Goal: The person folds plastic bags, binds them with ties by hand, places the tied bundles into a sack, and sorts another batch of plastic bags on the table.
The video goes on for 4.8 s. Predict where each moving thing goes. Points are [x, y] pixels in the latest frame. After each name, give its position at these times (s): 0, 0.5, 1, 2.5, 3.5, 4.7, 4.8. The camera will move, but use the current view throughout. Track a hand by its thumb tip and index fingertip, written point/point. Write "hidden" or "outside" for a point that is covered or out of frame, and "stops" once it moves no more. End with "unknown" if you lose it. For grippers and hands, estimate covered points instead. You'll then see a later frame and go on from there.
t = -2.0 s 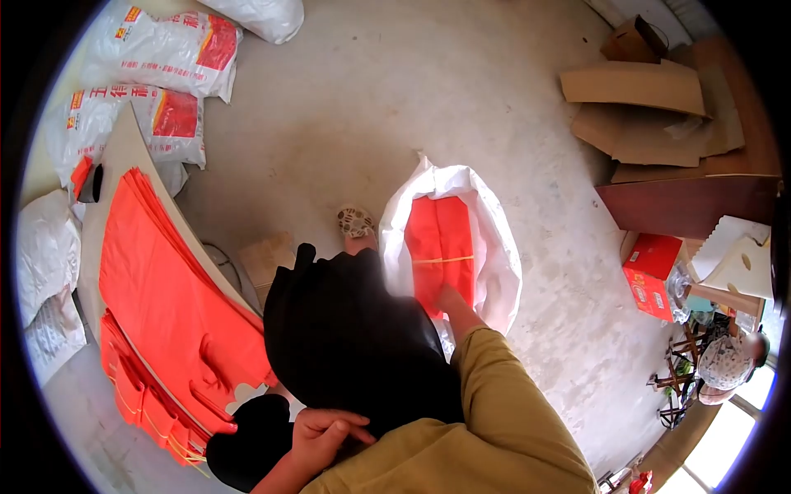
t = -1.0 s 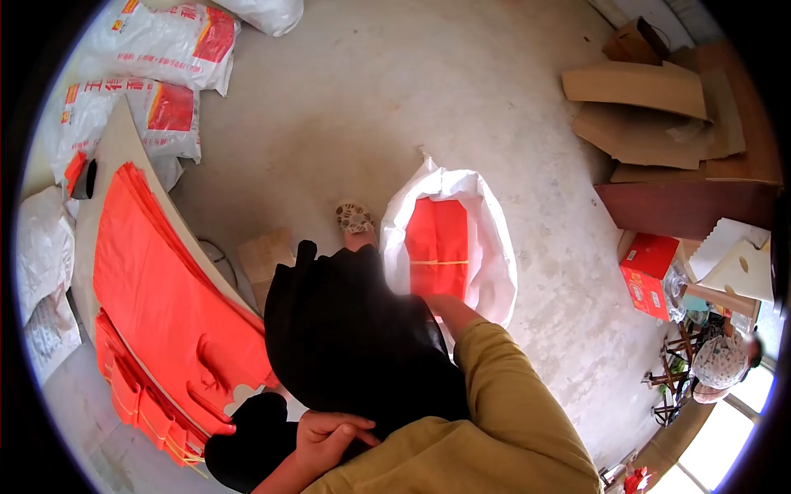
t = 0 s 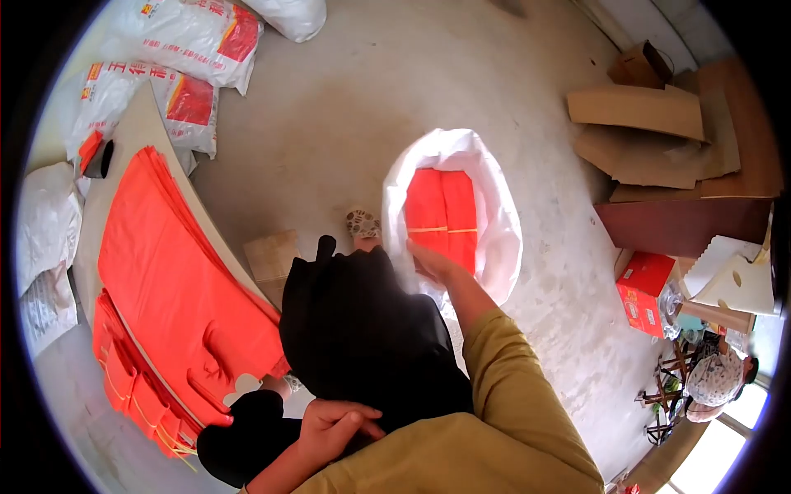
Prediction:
folded red bag bundle with yellow tie: hidden [116, 379] [116, 379] [131, 398] [154, 447] [471, 278] [473, 250]
left hand: [361, 414]/[377, 415] [232, 415]/[230, 397] [120, 397]/[127, 382] [153, 409]/[157, 406] [198, 457]/[191, 444] [372, 426]/[386, 394] [368, 419]/[383, 393]
right hand: [411, 237]/[399, 245] [458, 230]/[452, 234] [439, 252]/[439, 247] [463, 255]/[458, 254] [186, 413]/[186, 395] [473, 268]/[467, 245] [476, 253]/[472, 231]

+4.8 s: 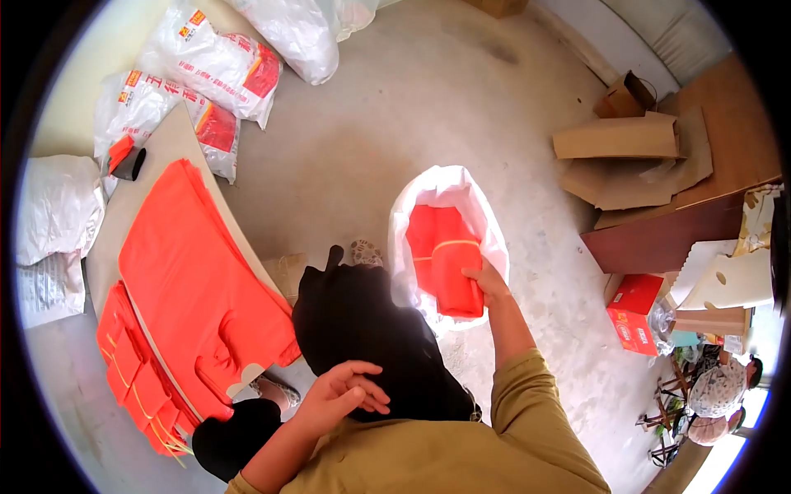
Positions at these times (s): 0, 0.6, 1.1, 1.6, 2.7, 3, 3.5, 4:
folded red bag bundle with yellow tie: [456, 262] [450, 248] [452, 249] [452, 252] [434, 255] stops
pair of folded red bag bundles with yellow ties: [126, 364] [126, 364] [126, 364] [126, 364] [126, 364] [126, 364] [142, 401] [141, 399]
left hand: [361, 386]/[376, 370] [362, 390]/[379, 376] [361, 390]/[377, 377] [358, 391]/[375, 378] [344, 401]/[373, 381] [214, 375]/[216, 353] [150, 403]/[153, 398] [151, 395]/[144, 392]
right hand: [462, 270]/[459, 252] [456, 274]/[466, 260] [460, 297]/[472, 272] [434, 308]/[439, 309] [429, 302]/[431, 302] [444, 280]/[444, 278] [446, 289]/[448, 288] [451, 289]/[451, 288]

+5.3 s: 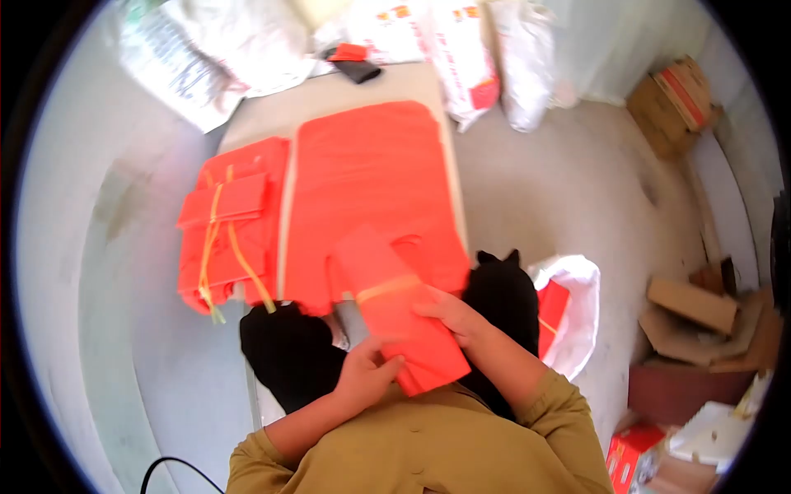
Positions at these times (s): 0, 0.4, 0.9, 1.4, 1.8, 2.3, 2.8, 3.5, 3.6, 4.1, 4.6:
pair of folded red bag bundles with yellow ties: [398, 309] [568, 288] [570, 317] [540, 317] [538, 322] [540, 320] stops
left hand: [400, 360]/[403, 338] [470, 371]/[488, 340] [507, 346]/[518, 338] [509, 348]/[516, 344] [508, 348]/[517, 344] [515, 344]/[521, 342] [512, 345]/[519, 341] [510, 349]/[516, 343] [501, 345]/[508, 337] [237, 217]/[240, 217] [234, 203]/[237, 206]
right hand: [415, 305]/[396, 291] [581, 309]/[578, 280] [570, 327]/[570, 315] [527, 332]/[536, 324] [511, 354]/[514, 350] [500, 340]/[502, 338] [499, 349]/[498, 348] [515, 332]/[517, 328] [521, 326]/[524, 323] [505, 305]/[508, 301] [495, 305]/[498, 303]

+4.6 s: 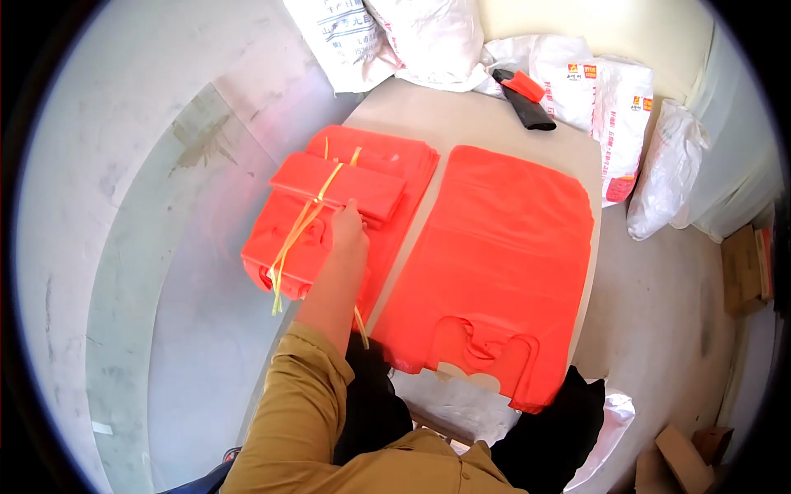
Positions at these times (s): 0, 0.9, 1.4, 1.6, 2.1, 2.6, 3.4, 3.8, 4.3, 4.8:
folded red bag bundle with yellow tie: [336, 186] [360, 196] [389, 228] [389, 227] [596, 365] [602, 469] [570, 413] [560, 419] [558, 419] [575, 421]
left hand: [352, 198]/[354, 202] [376, 207]/[374, 207] [398, 240]/[397, 237] [397, 242]/[393, 237] [586, 368]/[588, 338] outside/[577, 481] [571, 479]/[581, 479] [568, 476]/[577, 478] [566, 479]/[576, 482] [565, 482]/[573, 483]
right hand: [547, 407]/[549, 404] [543, 414]/[544, 410] [548, 435]/[548, 432] [552, 446]/[553, 442] [648, 441]/[632, 412] [610, 477]/[612, 453] [548, 423]/[566, 418] [555, 425]/[566, 430] [549, 426]/[555, 429] [556, 435]/[561, 428]

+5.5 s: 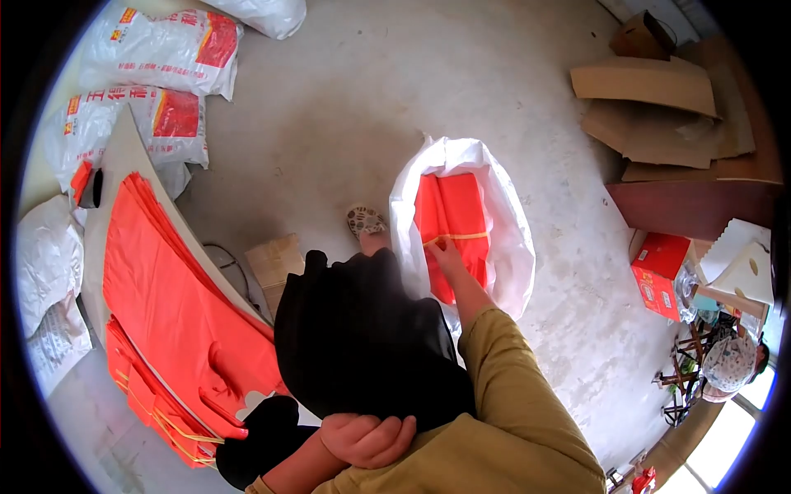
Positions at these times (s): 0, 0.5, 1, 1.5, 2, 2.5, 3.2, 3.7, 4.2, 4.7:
right hand: [426, 243]/[437, 236] [419, 269]/[433, 235] [478, 261]/[484, 235] [445, 265]/[454, 237] [446, 242]/[450, 241] [449, 244]/[457, 232] [437, 308]/[439, 309] [484, 252]/[483, 255] [475, 294]/[477, 290] [464, 277]/[464, 274]

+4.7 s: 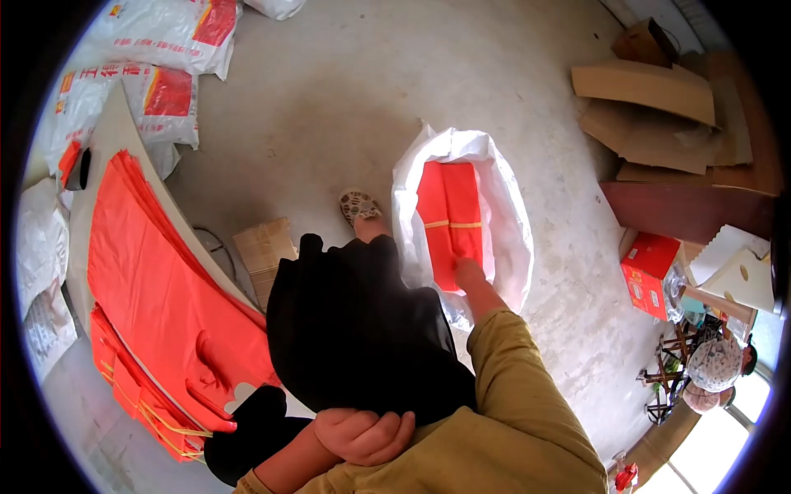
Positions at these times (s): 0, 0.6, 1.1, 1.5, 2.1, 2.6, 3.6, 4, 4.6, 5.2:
folded red bag bundle with yellow tie: hidden hidden [125, 389] [125, 389] [125, 392] [124, 390] [128, 435] [119, 478] [472, 330] [455, 230]
left hand: [389, 425]/[410, 416] [391, 422]/[406, 419] [390, 443]/[393, 434] [146, 405]/[141, 398] [130, 394]/[132, 387] [125, 387]/[126, 386] [132, 447]/[130, 446] outside/[128, 493] [425, 447]/[433, 416] [420, 437]/[436, 412]
right hand: [457, 267]/[456, 264] [453, 280]/[455, 277] [458, 259]/[462, 255] [414, 257]/[418, 254] [378, 274]/[386, 272] [387, 273]/[394, 273] [443, 270]/[447, 272] [361, 340]/[334, 282] [487, 324]/[465, 310] [465, 257]/[467, 247]

